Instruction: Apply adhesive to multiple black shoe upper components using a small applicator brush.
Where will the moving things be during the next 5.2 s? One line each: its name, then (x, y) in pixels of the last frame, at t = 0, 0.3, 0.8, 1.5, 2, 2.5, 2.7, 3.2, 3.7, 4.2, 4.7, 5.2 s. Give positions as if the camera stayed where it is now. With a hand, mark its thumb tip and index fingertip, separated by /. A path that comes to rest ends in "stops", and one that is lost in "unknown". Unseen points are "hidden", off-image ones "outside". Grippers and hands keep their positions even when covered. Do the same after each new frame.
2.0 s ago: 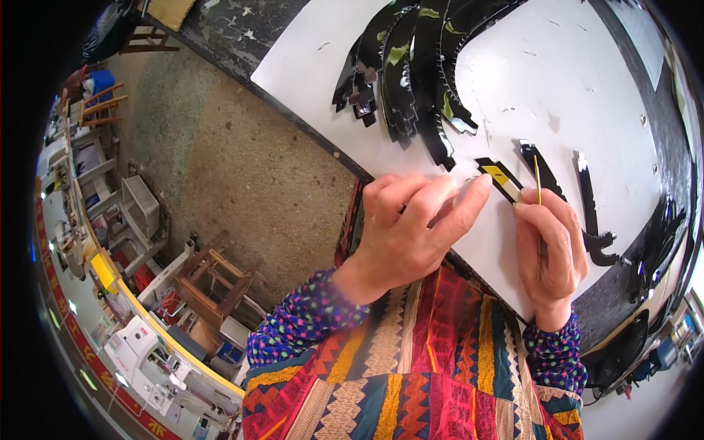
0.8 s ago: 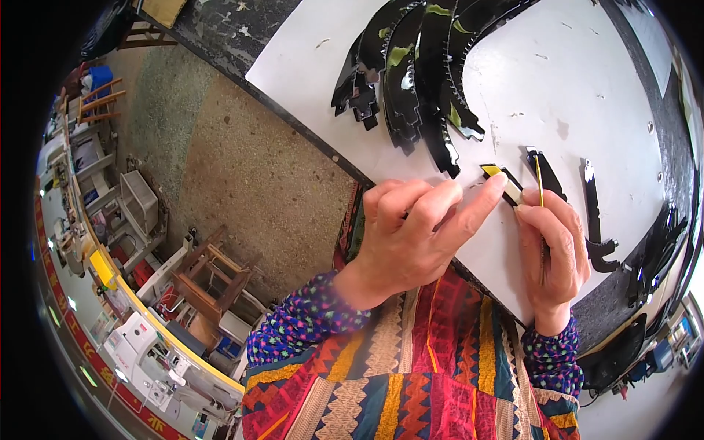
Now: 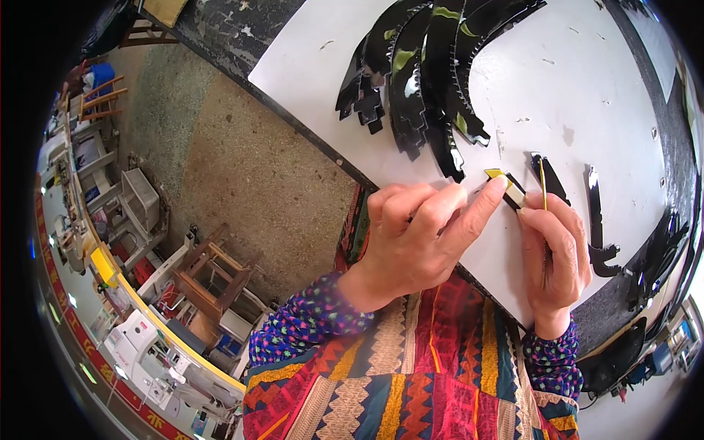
thin yellow applicator brush: (545, 202) (545, 202) (545, 201) (544, 201) (543, 201) (544, 203) (547, 206) (541, 209) (569, 206) (585, 231) (569, 220) (570, 219)
translucent template strip with yellow ends: (519, 198) (519, 197) (518, 196) (517, 195) (516, 196) (518, 197) (520, 199) (518, 200) (522, 203) (528, 200) (535, 203) (536, 201)
left hand: (457, 215)/(490, 186) (457, 215)/(490, 186) (454, 216)/(489, 186) (439, 213)/(489, 185) (437, 213)/(488, 184) (456, 213)/(498, 195) (455, 211)/(498, 196) (445, 207)/(501, 197) (444, 203)/(502, 193) (459, 203)/(510, 190) (477, 215)/(515, 192) (479, 211)/(514, 195)

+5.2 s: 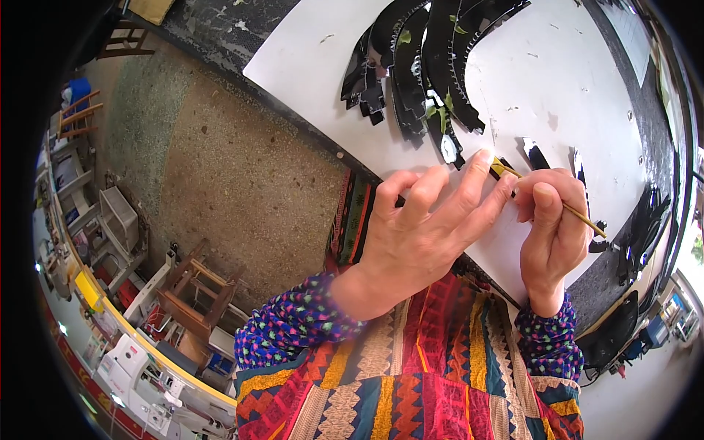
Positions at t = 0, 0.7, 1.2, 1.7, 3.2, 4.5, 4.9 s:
thin yellow applicator brush: (553, 200) (567, 205) (533, 202) (541, 191) (562, 200) (543, 188) (543, 187)
translucent template strip with yellow ends: (517, 188) (516, 188) (502, 182) (488, 186) (530, 174) (503, 179) (504, 178)
left hand: (461, 202)/(494, 184) (453, 199)/(496, 180) (437, 200)/(478, 181) (422, 188)/(446, 158) (454, 164)/(446, 130) (427, 197)/(462, 173) (434, 200)/(476, 174)
right hand: (538, 186)/(525, 177) (547, 193)/(542, 186) (512, 205)/(520, 191) (517, 208)/(525, 196) (536, 194)/(547, 181) (526, 202)/(526, 191) (524, 206)/(526, 185)

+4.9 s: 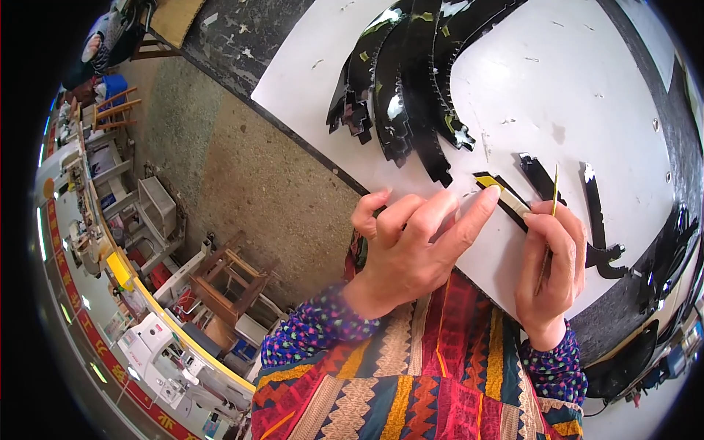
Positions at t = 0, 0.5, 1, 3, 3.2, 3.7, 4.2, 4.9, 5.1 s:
thin yellow applicator brush: (553, 213) (548, 201) (546, 195) (548, 187) (548, 188) (548, 187) (545, 199) (546, 224) (546, 223)
translucent template strip with yellow ends: (515, 202) (504, 197) (510, 197) (513, 181) (512, 186) (512, 186) (512, 197) (510, 211) (509, 211)
left hand: (446, 219)/(486, 198) (449, 219)/(480, 192) (462, 217)/(488, 187) unknown
right hand: (535, 230)/(534, 211) (521, 221)/(526, 202) (523, 218)/(527, 200) (527, 203)/(528, 186) (527, 203)/(527, 187) (528, 204)/(528, 187) (525, 213)/(527, 200) (521, 229)/(529, 212) (521, 231)/(528, 212)

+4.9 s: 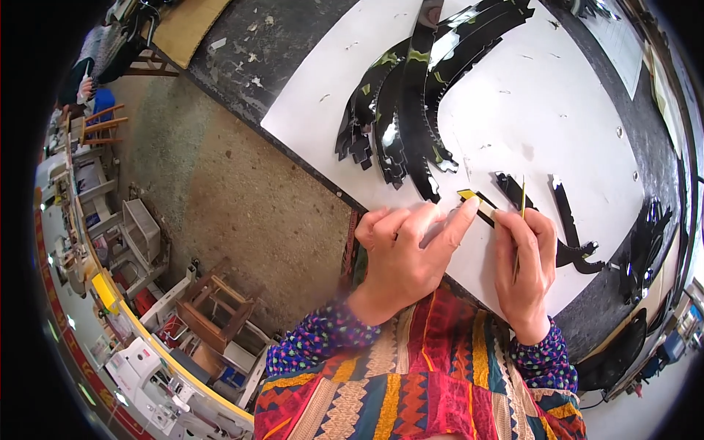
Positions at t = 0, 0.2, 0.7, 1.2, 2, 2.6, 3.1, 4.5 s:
thin yellow applicator brush: (523, 220) (523, 219) (521, 221) (524, 223) (526, 206) (528, 200) (521, 210) (523, 225)
left hand: (432, 232)/(466, 206) (434, 232)/(467, 207) (438, 231)/(469, 206) (434, 233)/(468, 209) (445, 232)/(471, 203) (450, 226)/(474, 194) (442, 227)/(469, 202) (442, 236)/(461, 207)

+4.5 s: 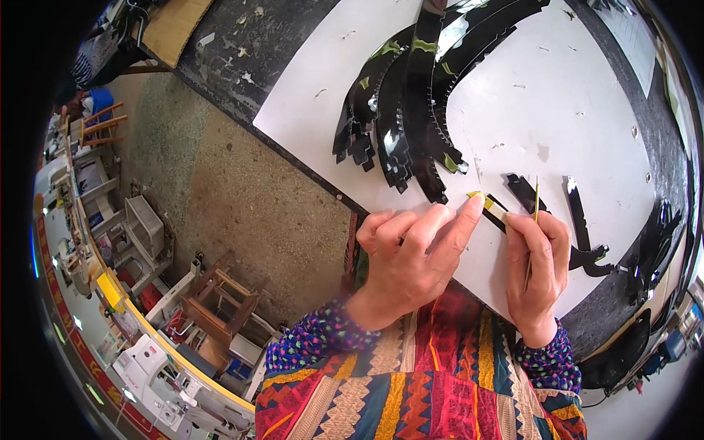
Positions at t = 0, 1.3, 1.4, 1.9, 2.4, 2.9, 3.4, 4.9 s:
thin yellow applicator brush: (535, 225) (531, 211) (532, 214) (531, 221) stops
left hand: (448, 235)/(469, 206) (449, 230)/(478, 203) (446, 231)/(475, 204) (440, 229)/(471, 211) (439, 231)/(478, 215) stops

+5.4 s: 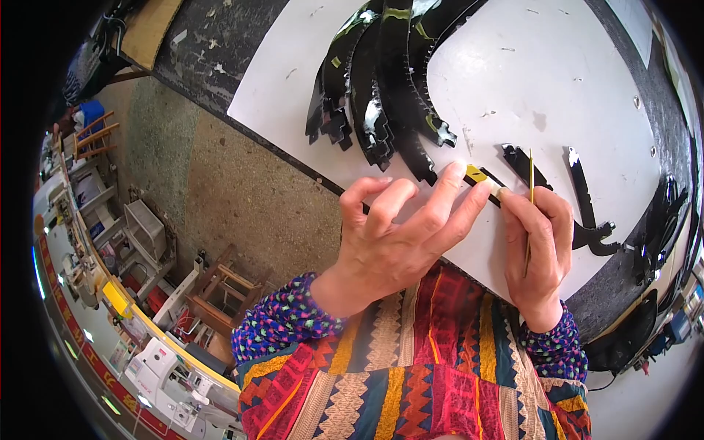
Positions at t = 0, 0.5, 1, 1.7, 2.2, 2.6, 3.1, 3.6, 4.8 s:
thin yellow applicator brush: (531, 202) (594, 210) (549, 214) (543, 215) (552, 208) (562, 216) (536, 203) (528, 207) (520, 190)
translucent template strip with yellow ends: (496, 189) (509, 197) (511, 197) (510, 198) (513, 198) (516, 198) (504, 190) (499, 195) (471, 198)
left hand: (435, 209)/(476, 191) (441, 211)/(476, 193) (445, 212)/(483, 193) (447, 213)/(482, 193) (451, 216)/(487, 194) (450, 211)/(489, 191) (435, 209)/(478, 189) (430, 212)/(462, 189) (425, 188)/(436, 158)
right hand: (509, 210)/(511, 189) (571, 228)/(579, 195) (531, 206)/(525, 190) (517, 200)/(515, 189) (543, 199)/(521, 188) (542, 202)/(537, 186) (515, 208)/(519, 194) (511, 221)/(511, 203) (502, 204)/(503, 192)

